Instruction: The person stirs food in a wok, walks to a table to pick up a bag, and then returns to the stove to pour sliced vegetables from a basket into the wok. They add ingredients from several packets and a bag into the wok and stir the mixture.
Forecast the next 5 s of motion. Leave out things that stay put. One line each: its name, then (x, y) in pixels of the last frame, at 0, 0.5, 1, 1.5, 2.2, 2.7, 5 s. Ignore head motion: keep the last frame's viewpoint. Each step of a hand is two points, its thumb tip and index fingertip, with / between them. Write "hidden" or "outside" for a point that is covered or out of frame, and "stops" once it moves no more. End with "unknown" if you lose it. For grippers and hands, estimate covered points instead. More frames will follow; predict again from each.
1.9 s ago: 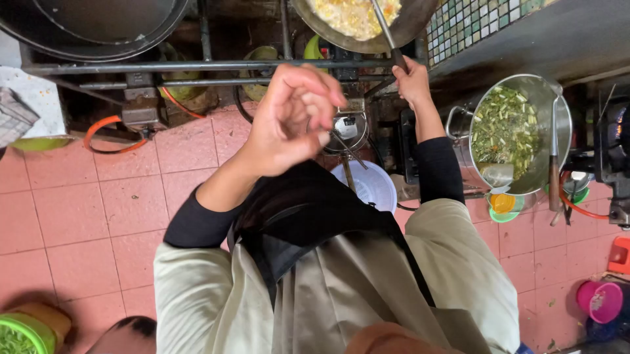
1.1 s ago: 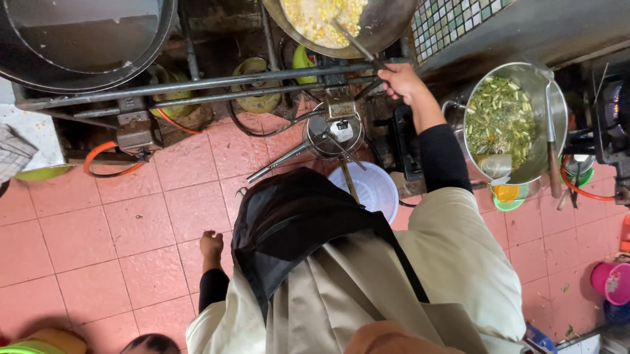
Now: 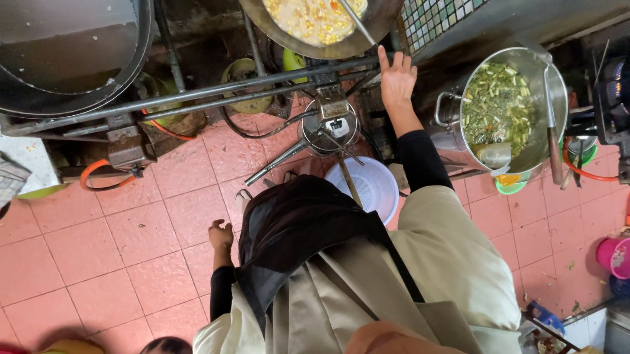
left hand: (230, 220)/(221, 217) (233, 234)/(224, 232) (223, 242)/(217, 241) (167, 335)/(160, 339) (88, 317)/(82, 319) (12, 299)/(11, 299) outside
right hand: (390, 66)/(382, 45) (343, 131)/(350, 134) (324, 151)/(327, 155) (179, 201)/(175, 198) outside outside outside

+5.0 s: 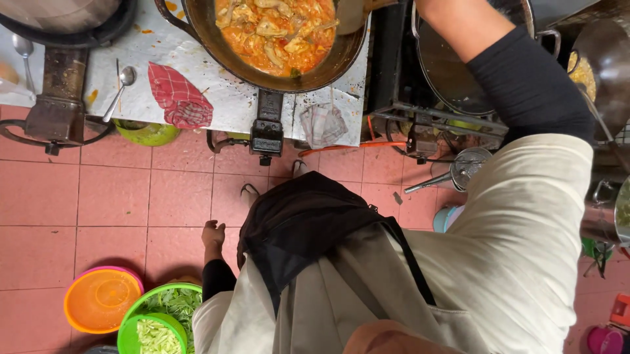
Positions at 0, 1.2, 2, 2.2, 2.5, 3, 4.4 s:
metal spatula with dark wooden handle: (374, 6) (350, 37) (373, 19) (375, 26) (368, 19) (345, 18) (352, 19)
left hand: (221, 217)/(212, 214) (232, 214)/(221, 210) (233, 211)/(222, 207) (234, 213)/(223, 209) (246, 192)/(236, 187) (255, 198)/(244, 193) (257, 197)/(246, 193)
right hand: (426, 20)/(440, 16) (381, 77)/(388, 65) (419, 43)/(420, 20) (408, 58)/(416, 32) (397, 51)/(407, 24) (376, 50)/(383, 35) (385, 54)/(394, 27)

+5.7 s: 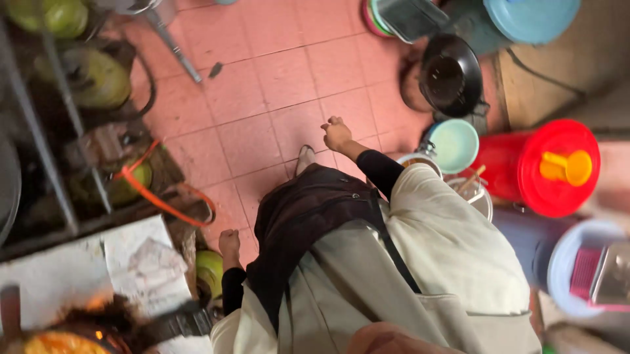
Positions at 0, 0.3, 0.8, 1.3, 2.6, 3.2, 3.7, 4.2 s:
left hand: (238, 221)/(233, 222) (264, 136)/(259, 135) (259, 70)/(251, 67) outside outside outside outside outside
right hand: (327, 136)/(322, 125) (369, 105)/(367, 93) (382, 83)/(384, 78) outside outside outside outside outside

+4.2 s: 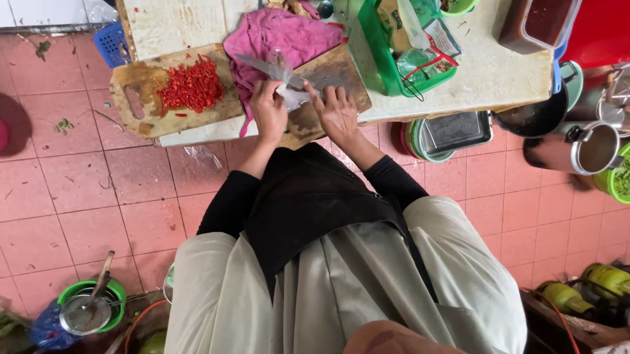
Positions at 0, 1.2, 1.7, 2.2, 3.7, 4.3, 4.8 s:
small clear plastic bag of brownish ingredients: (288, 91) (293, 64) (303, 87) (326, 67) (333, 91) (306, 84) hidden
kitchen knife with white handle: (286, 77) (365, 93) stops
left hand: (277, 94)/(278, 81) (296, 79)/(282, 76) (270, 93)/(267, 76) (317, 87)/(329, 80) (290, 93)/(290, 88) (350, 187)/(358, 176) (403, 191)/(403, 184)
right hand: (324, 102)/(309, 79) (309, 77)/(309, 81) (336, 67)/(335, 74) (349, 73)/(346, 54) (362, 119)/(370, 106) (414, 238)/(421, 230) (477, 274)/(482, 271)

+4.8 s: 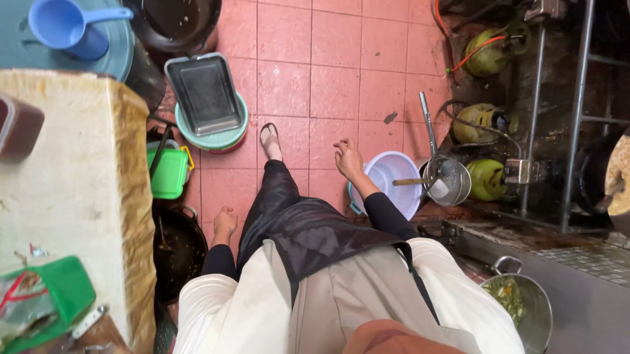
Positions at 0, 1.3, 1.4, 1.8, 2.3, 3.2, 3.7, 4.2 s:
left hand: (236, 212)/(231, 206) outside outside outside outside outside outside outside
right hand: (338, 152)/(336, 144) outside outside outside outside outside outside outside

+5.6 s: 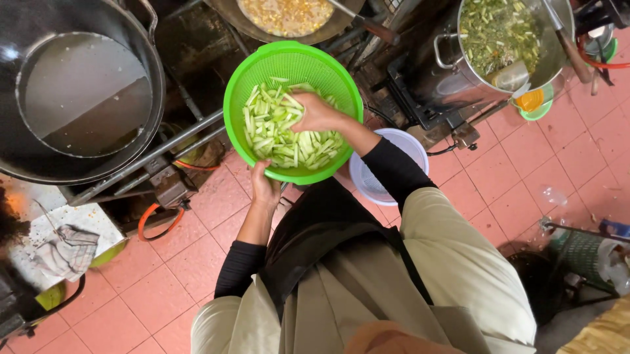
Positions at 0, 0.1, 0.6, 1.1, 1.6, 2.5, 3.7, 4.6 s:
small green plastic colander basket: (292, 112) (290, 98) (280, 81) (272, 60) (260, 35) outside outside outside
sliced pale green vegetables: (287, 128) (289, 112) (286, 92) (278, 75) (262, 48) (281, 4) outside (280, 4)
left hand: (268, 161)/(267, 144) (271, 146)/(263, 130) (276, 131)/(265, 119) (274, 114)/(256, 111) (268, 94)/(241, 85) (273, 55)/(230, 49) (268, 54)/(214, 48) (261, 59)/(211, 48)
right hand: (291, 133)/(278, 108) (289, 105)/(279, 77) outside unknown

